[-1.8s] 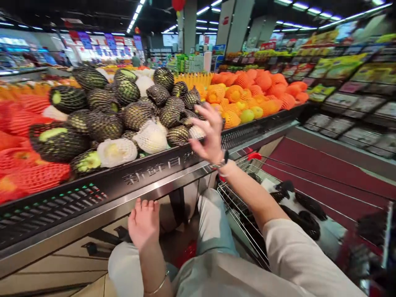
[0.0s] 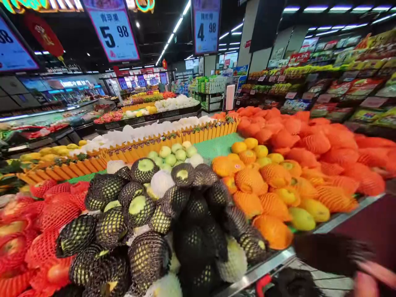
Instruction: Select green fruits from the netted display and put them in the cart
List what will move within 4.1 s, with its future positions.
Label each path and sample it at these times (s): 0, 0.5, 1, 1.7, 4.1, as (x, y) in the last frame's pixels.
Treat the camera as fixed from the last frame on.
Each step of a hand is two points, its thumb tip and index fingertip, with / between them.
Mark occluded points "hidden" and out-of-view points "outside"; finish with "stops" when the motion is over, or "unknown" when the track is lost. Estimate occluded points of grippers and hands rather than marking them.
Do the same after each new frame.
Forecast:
black foam net sleeve: (259, 271) (209, 186) (177, 198) (187, 219) (149, 234)

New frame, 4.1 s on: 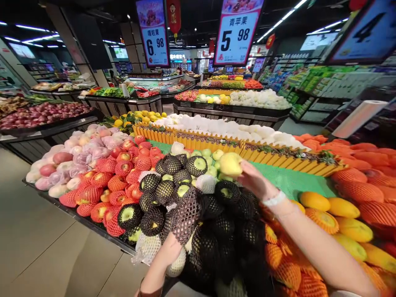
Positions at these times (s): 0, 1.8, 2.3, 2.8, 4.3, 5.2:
black foam net sleeve: (186, 214) (198, 242) (204, 245) (219, 240) (203, 238) (212, 245)
yellow-green apple: (231, 164) (208, 230) (215, 237) (222, 237) (204, 240) (212, 245)
left hand: (188, 231)/(197, 229) (208, 234)/(210, 219) unknown
right hand: (240, 158)/(232, 156) (236, 260)/(231, 232) (229, 265)/(225, 263) (244, 244)/(233, 225) (211, 262)/(217, 248) (233, 256)/(220, 240)

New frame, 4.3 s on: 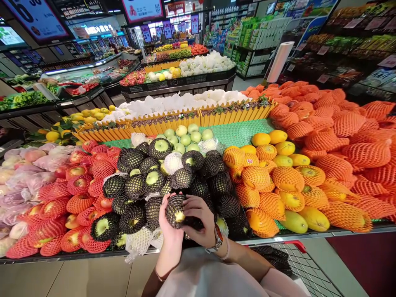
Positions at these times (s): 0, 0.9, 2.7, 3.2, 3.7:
black foam net sleeve: (175, 211) (184, 212) (211, 202) stops
yellow-green apple: (176, 212) (184, 212) (211, 202) stops
left hand: (167, 199)/(169, 198) (163, 216)/(179, 202) (207, 207)/(217, 199) (210, 201)/(220, 197) (196, 198)/(203, 191)
right hand: (181, 227)/(179, 214) (201, 211)/(189, 204) unknown

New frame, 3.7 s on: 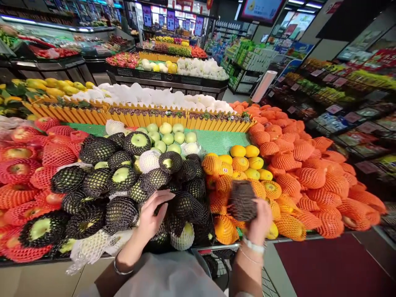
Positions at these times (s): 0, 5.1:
black foam net sleeve: (243, 200) (158, 212)
right hand: (258, 196)/(246, 201) (169, 201)/(166, 186)

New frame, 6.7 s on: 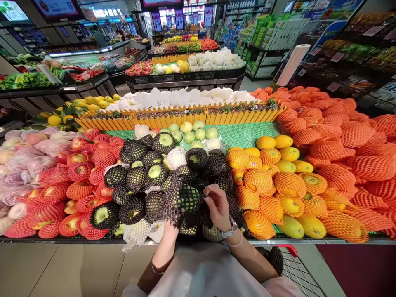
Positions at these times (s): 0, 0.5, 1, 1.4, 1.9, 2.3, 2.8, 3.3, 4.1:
black foam net sleeve: (182, 202) (202, 191) (185, 192) (181, 192) (179, 196) (185, 199) (183, 200) (182, 199) (204, 179)
green apple: (188, 199) (202, 191) (188, 192) (186, 192) (180, 196) (185, 199) (183, 200) (182, 199) (204, 179)
left hand: (177, 206)/(177, 200) (183, 215)/(186, 206) unknown
right hand: (207, 198)/(205, 189) (203, 200)/(213, 178) (193, 206)/(201, 184) (189, 204)/(190, 203) (191, 196)/(190, 192) (187, 204)/(185, 193) (191, 209)/(183, 205) (193, 204)/(190, 194) (219, 172)/(218, 170)

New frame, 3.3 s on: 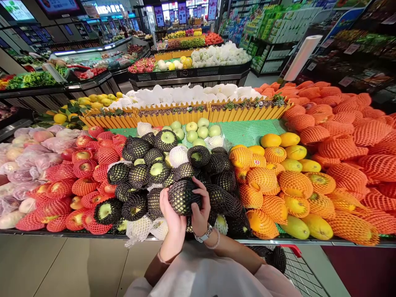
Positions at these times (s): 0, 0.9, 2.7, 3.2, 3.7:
black foam net sleeve: (184, 196) (206, 177) stops
green apple: (184, 196) (206, 177) stops
left hand: (169, 194)/(169, 189) (192, 171)/(196, 166) (214, 178)/(219, 174) (213, 180)/(219, 174) (219, 200)/(224, 187)
right hand: (195, 203)/(191, 192) (221, 170)/(220, 168) unknown

